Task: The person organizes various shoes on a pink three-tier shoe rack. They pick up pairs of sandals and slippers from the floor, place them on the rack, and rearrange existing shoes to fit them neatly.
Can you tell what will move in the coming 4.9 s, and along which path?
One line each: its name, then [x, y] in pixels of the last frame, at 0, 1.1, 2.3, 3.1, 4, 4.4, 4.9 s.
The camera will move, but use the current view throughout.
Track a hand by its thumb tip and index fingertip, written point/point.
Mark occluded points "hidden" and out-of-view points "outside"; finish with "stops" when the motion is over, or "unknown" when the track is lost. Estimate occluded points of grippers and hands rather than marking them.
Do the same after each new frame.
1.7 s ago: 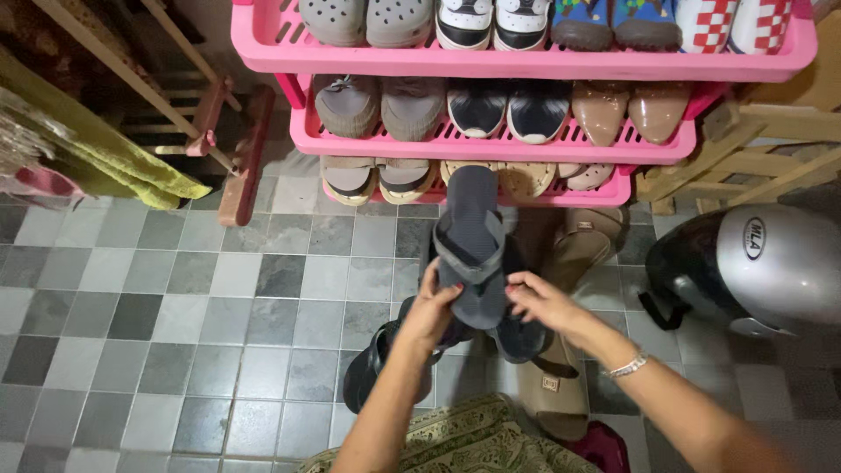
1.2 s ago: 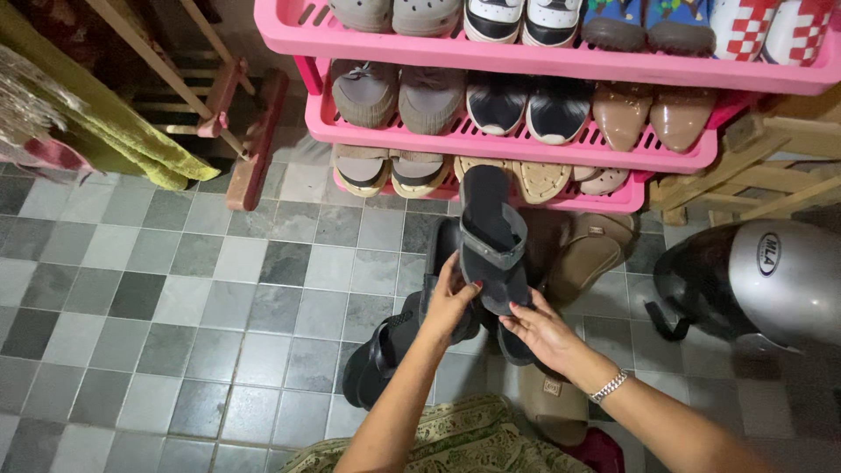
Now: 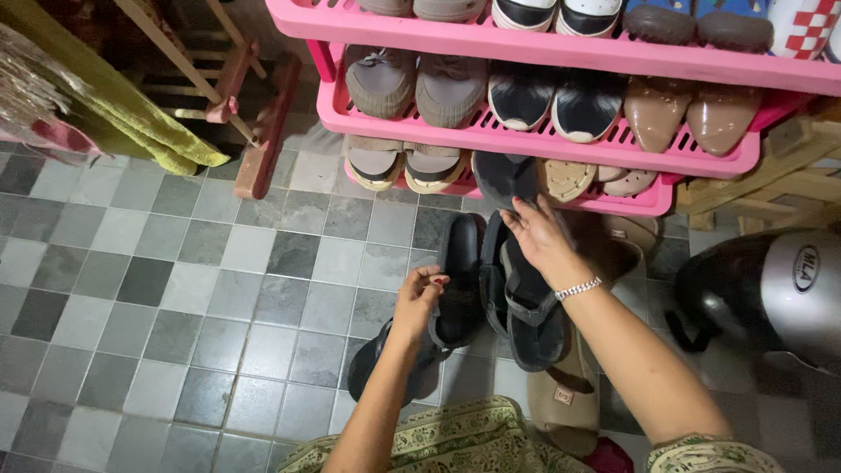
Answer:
dark gray flip-flop: [532, 305] [532, 305] [532, 305] [532, 305] [541, 285] [549, 275] [560, 244]
left hand: [438, 283]/[439, 268] [460, 244]/[459, 225] [497, 182]/[492, 177] [473, 221]/[471, 216] [528, 334]/[519, 314] [528, 328]/[517, 302] [530, 312]/[517, 281]
right hand: [517, 200]/[520, 194] [526, 191]/[540, 168] [524, 183]/[529, 176] [561, 240]/[559, 237] [543, 305]/[550, 298] [594, 311]/[588, 305] [588, 296]/[585, 287]

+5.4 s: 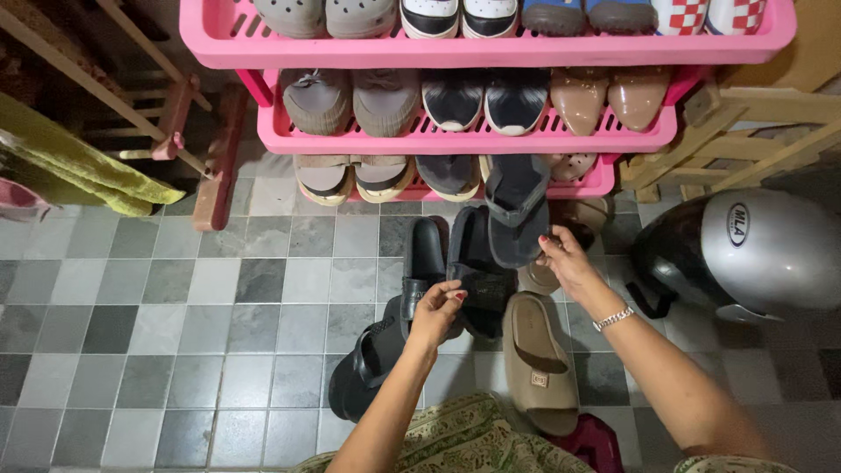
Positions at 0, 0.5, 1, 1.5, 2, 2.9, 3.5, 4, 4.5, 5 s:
dark gray flip-flop: [518, 210] [511, 193] [513, 180] [513, 174] [511, 170] stops
black slide sandal: [478, 273] [478, 273] [478, 273] [478, 273] [478, 273] [478, 273] [467, 271] [473, 274] [474, 274] [440, 276]
stacked pair of black flip-flops: [368, 365] [368, 365] [368, 365] [368, 365] [368, 365] [368, 365] [387, 361] [304, 331] [279, 334] [279, 334]
left hand: [458, 298]/[461, 284] [450, 300]/[453, 289] [446, 300]/[448, 290] [434, 303]/[437, 292] [420, 298]/[423, 289] [381, 283]/[382, 281] [395, 338]/[379, 325] [297, 318]/[274, 303] [400, 290]/[390, 261] [423, 308]/[414, 275]
right hand: [543, 238]/[541, 232] [537, 209]/[534, 206] [536, 194]/[538, 191] [531, 189]/[535, 178] [532, 176]/[543, 163] [499, 249]/[500, 244] [494, 282]/[503, 268] [491, 296]/[495, 277] [492, 297]/[503, 283] [470, 297]/[476, 282]

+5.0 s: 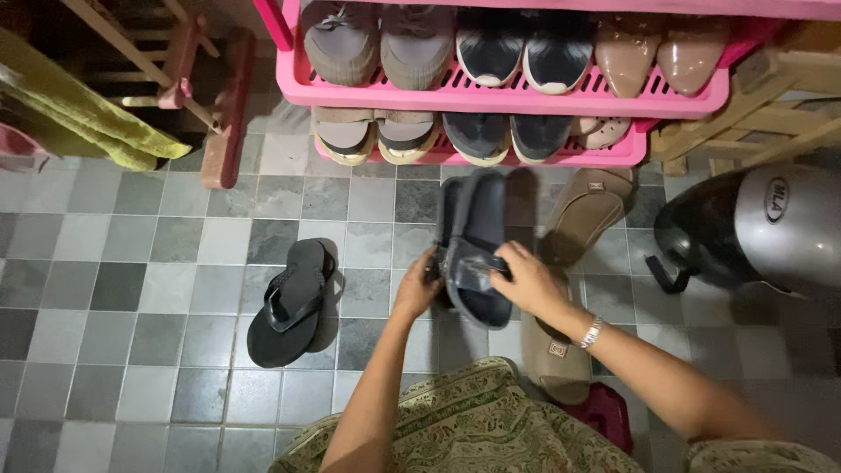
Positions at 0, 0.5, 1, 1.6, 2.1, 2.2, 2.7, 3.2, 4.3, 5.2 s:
black slide sandal: [449, 236] [465, 241] [465, 241] [462, 249] [461, 252] [460, 254] [458, 252] [469, 270] stops
black slide sandal: [478, 250] [417, 239] [408, 242] [405, 245] [412, 247] [411, 249] [409, 245] [441, 124] stops
tan slide sandal: [556, 344] [556, 344] [556, 344] [558, 339] [528, 301] [523, 284] [519, 267] [519, 281] stops
left hand: [438, 282]/[431, 248] [394, 265]/[386, 252] [392, 268]/[372, 246] [458, 269]/[448, 248] [442, 269]/[436, 256] [442, 272]/[434, 257] [438, 272]/[431, 260] [454, 208]/[437, 177] [494, 201]/[480, 145] outside
right hand: [493, 273]/[500, 257] [429, 273]/[429, 248] [560, 263]/[559, 254] [535, 356]/[549, 346] [518, 323]/[523, 304] [509, 302]/[513, 281] [502, 265]/[506, 248] [515, 188]/[521, 160] [681, 68]/[677, 50] outside

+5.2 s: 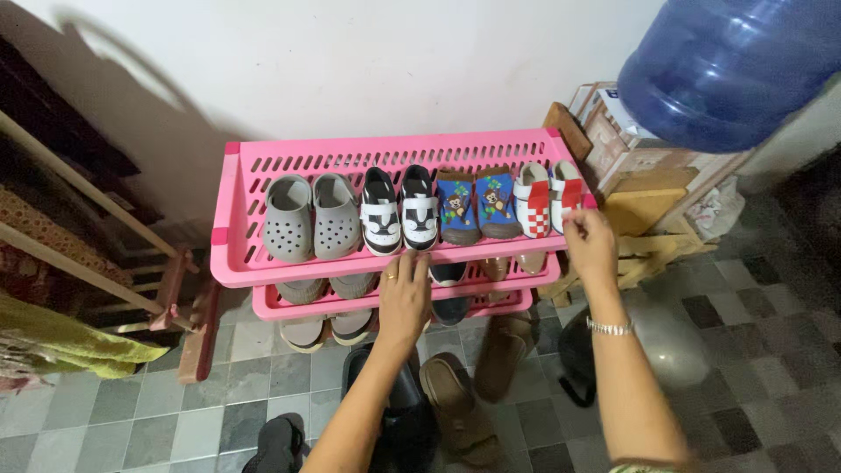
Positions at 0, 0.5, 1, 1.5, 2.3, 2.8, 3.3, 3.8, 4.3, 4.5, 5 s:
pair of red-and-white checkered shoes: [549, 198] [553, 195] [558, 199] [559, 196] [556, 182] [536, 140] stops
blue cartoon sock shoe: [497, 202] [497, 202] [497, 202] [497, 202] [497, 202] [497, 202] [497, 202] [497, 202] [502, 199] [510, 193] [572, 198]
left hand: [424, 280]/[424, 251] [435, 266]/[435, 243] [437, 266]/[437, 245] [436, 264]/[435, 242] [440, 264]/[438, 243] [439, 264]/[437, 241] [439, 263]/[438, 241] [437, 263]/[436, 241] [440, 265]/[438, 243] [440, 267]/[439, 244] [470, 245]/[473, 220]
right hand: [569, 222]/[568, 214] [547, 192]/[547, 176] [538, 193]/[547, 183] [475, 190]/[486, 154] [543, 183]/[555, 169] [522, 135]/[534, 120] [521, 168]/[539, 145] [520, 171]/[534, 151] [499, 236]/[504, 209] [516, 228]/[521, 210] [577, 238]/[581, 215]

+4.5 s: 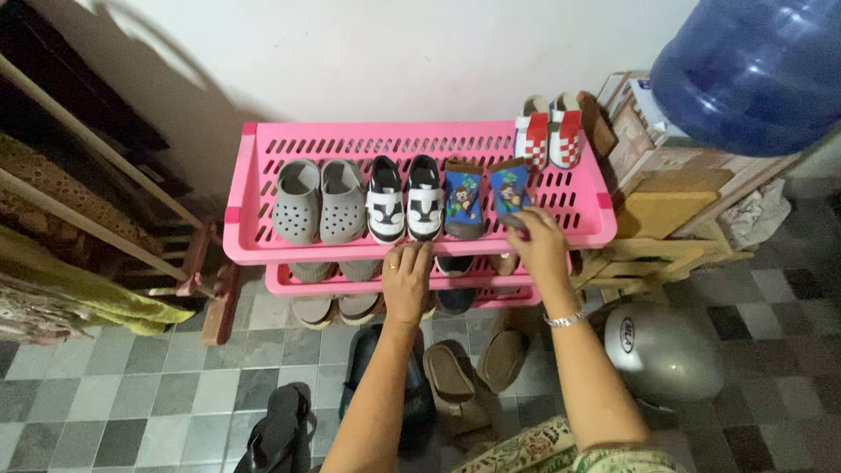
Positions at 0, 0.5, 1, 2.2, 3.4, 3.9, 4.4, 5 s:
blue cartoon sock shoe: [511, 193] [575, 204] stops
blue cartoon sock shoe: [463, 198] [464, 200] [534, 198] [534, 207] stops
left hand: [427, 265]/[427, 242] [460, 245]/[465, 220] [539, 240]/[545, 224] [509, 254]/[502, 238] [503, 254]/[499, 242] [502, 255]/[498, 245] [464, 267]/[462, 259] [393, 239]/[364, 226]
right hand: [511, 230]/[518, 213] [574, 245]/[581, 222] [580, 242]/[585, 220] [588, 222]/[604, 197] [529, 138]/[535, 116] [511, 146]/[529, 121] [451, 213]/[453, 205] [401, 232]/[440, 212]

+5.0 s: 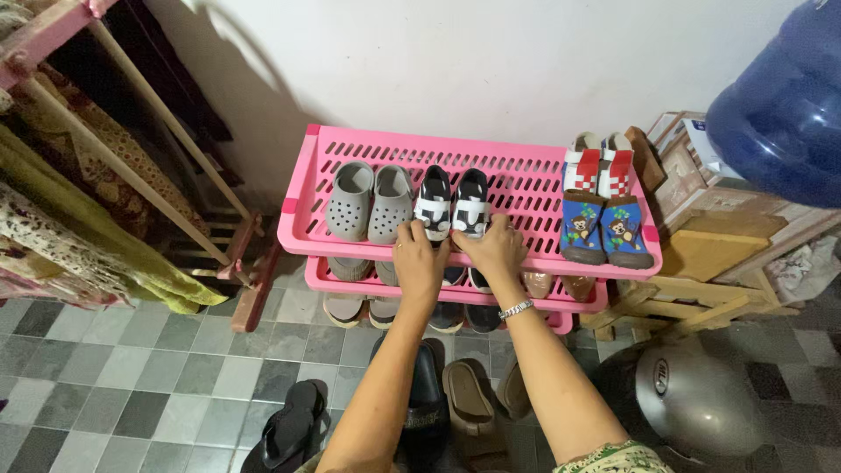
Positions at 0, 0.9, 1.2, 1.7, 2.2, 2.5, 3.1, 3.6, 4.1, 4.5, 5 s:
black-and-white toddler sneaker: [432, 204] [471, 186] [484, 195] [516, 222] [513, 219] [514, 215] [514, 216] [516, 217] [510, 222] stops
black-and-white toddler sneaker: [470, 205] [508, 192] [525, 196] [559, 232] [561, 228] [564, 224] [561, 226] [561, 222] [543, 206] stops
small gray clog: [390, 204] [390, 204] [390, 204] [390, 204] [390, 204] [390, 204] [390, 204] [390, 204] [393, 205] [470, 121] [546, 150]
left hand: [448, 241]/[423, 226] [484, 220]/[454, 186] [499, 231]/[465, 196] [529, 273]/[502, 229] [527, 262]/[508, 239] [528, 260]/[508, 233] [525, 261]/[507, 236] [508, 264]/[490, 232] [442, 264]/[441, 244] [451, 253]/[440, 252] [455, 255]/[442, 250]
right hand: [454, 236]/[494, 222] [489, 220]/[527, 194] [512, 221]/[553, 197] [540, 266]/[569, 247] [545, 264]/[571, 249] [542, 261]/[569, 245] [541, 262]/[571, 249] [539, 249]/[572, 237] [389, 209]/[393, 189] [468, 139]/[474, 131] [550, 154]/[551, 143]

